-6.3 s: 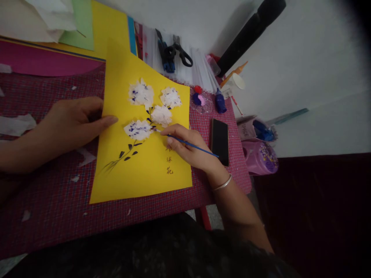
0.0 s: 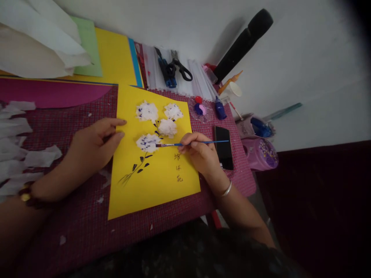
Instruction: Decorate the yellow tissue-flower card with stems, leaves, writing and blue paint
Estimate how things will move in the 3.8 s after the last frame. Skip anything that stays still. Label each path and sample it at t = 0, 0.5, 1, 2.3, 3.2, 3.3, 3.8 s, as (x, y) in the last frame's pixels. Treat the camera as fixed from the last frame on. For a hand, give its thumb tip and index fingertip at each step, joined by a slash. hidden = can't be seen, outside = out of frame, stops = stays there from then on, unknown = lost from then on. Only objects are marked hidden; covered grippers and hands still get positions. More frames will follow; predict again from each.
blue paintbrush: (192, 143) (188, 144) (197, 134) (210, 131) (207, 134) (210, 134) (206, 129)
left hand: (122, 133)/(124, 124) (122, 134)/(124, 126) (123, 135)/(123, 129) (125, 136)/(123, 131) (124, 136)/(123, 131) (125, 137)/(123, 131) (126, 137)/(121, 121)
right hand: (189, 143)/(184, 144) (183, 144)/(178, 145) (191, 133)/(186, 132) (203, 125)/(197, 126) (198, 128)/(192, 130) (201, 128)/(194, 131) (198, 125)/(194, 125)

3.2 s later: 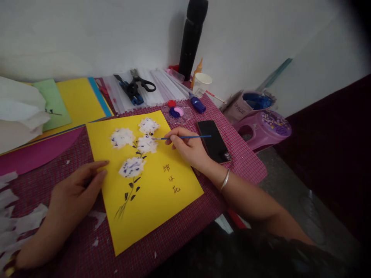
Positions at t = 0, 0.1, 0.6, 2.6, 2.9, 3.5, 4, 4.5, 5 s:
yellow tissue-flower card: (138, 164) (138, 164) (138, 164) (98, 179) (98, 188) (90, 185) (91, 166) (84, 153) (91, 155)
blue paintbrush: (183, 137) (184, 137) (181, 132) (138, 138) (145, 130) (148, 126) (153, 125) (154, 129) (146, 124)
left hand: (105, 171)/(106, 165) (105, 171)/(107, 165) (107, 171)/(101, 157) (42, 173)/(56, 166) unknown
right hand: (171, 136)/(167, 140) (172, 136)/(168, 141) (171, 132)/(168, 133) (133, 127)/(135, 138) (135, 124)/(136, 135) (145, 120)/(144, 128) (153, 115)/(151, 124) (162, 111)/(157, 120) (146, 120)/(141, 120)

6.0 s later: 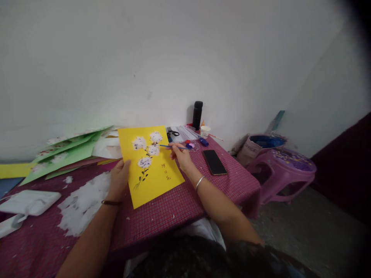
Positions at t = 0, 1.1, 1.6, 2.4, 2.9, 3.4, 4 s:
yellow tissue-flower card: (151, 163) (151, 163) (155, 164) (159, 167) stops
left hand: (132, 161)/(133, 159) (133, 161)/(135, 159) (138, 162)/(140, 160) (142, 163)/(143, 161) stops
right hand: (172, 145)/(169, 146) (171, 148)/(168, 147) (174, 146)/(171, 145) (175, 141)/(172, 145) (179, 140)/(176, 143) stops

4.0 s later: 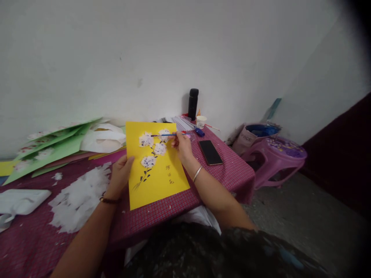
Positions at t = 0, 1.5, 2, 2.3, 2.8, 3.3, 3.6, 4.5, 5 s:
blue paintbrush: (171, 134) (174, 133) (168, 139) (170, 137) (175, 134) (164, 144) (155, 156) (161, 146) (161, 148)
right hand: (176, 130)/(173, 134) (178, 129)/(176, 133) (169, 133)/(167, 138) (172, 131)/(170, 136) (178, 127)/(176, 133) (160, 143)/(156, 144) (150, 155)/(148, 154) (159, 146)/(156, 149) (158, 148)/(155, 152)

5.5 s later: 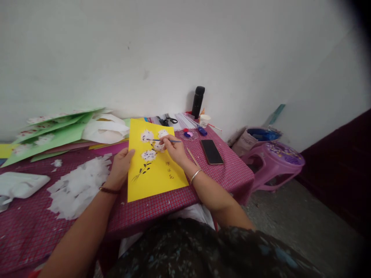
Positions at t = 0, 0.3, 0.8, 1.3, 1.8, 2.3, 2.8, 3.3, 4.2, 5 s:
blue paintbrush: (165, 140) (168, 138) (174, 136) (171, 137) (172, 136) (173, 136) (171, 140) (171, 141) (176, 138) (170, 141)
right hand: (164, 138)/(160, 141) (168, 135)/(164, 138) (172, 131)/(167, 136) (169, 132)/(166, 137) (174, 129)/(171, 135) (173, 130)/(169, 136) (173, 131)/(170, 139) (170, 133)/(167, 141) (175, 130)/(172, 139) (170, 134)/(166, 142)

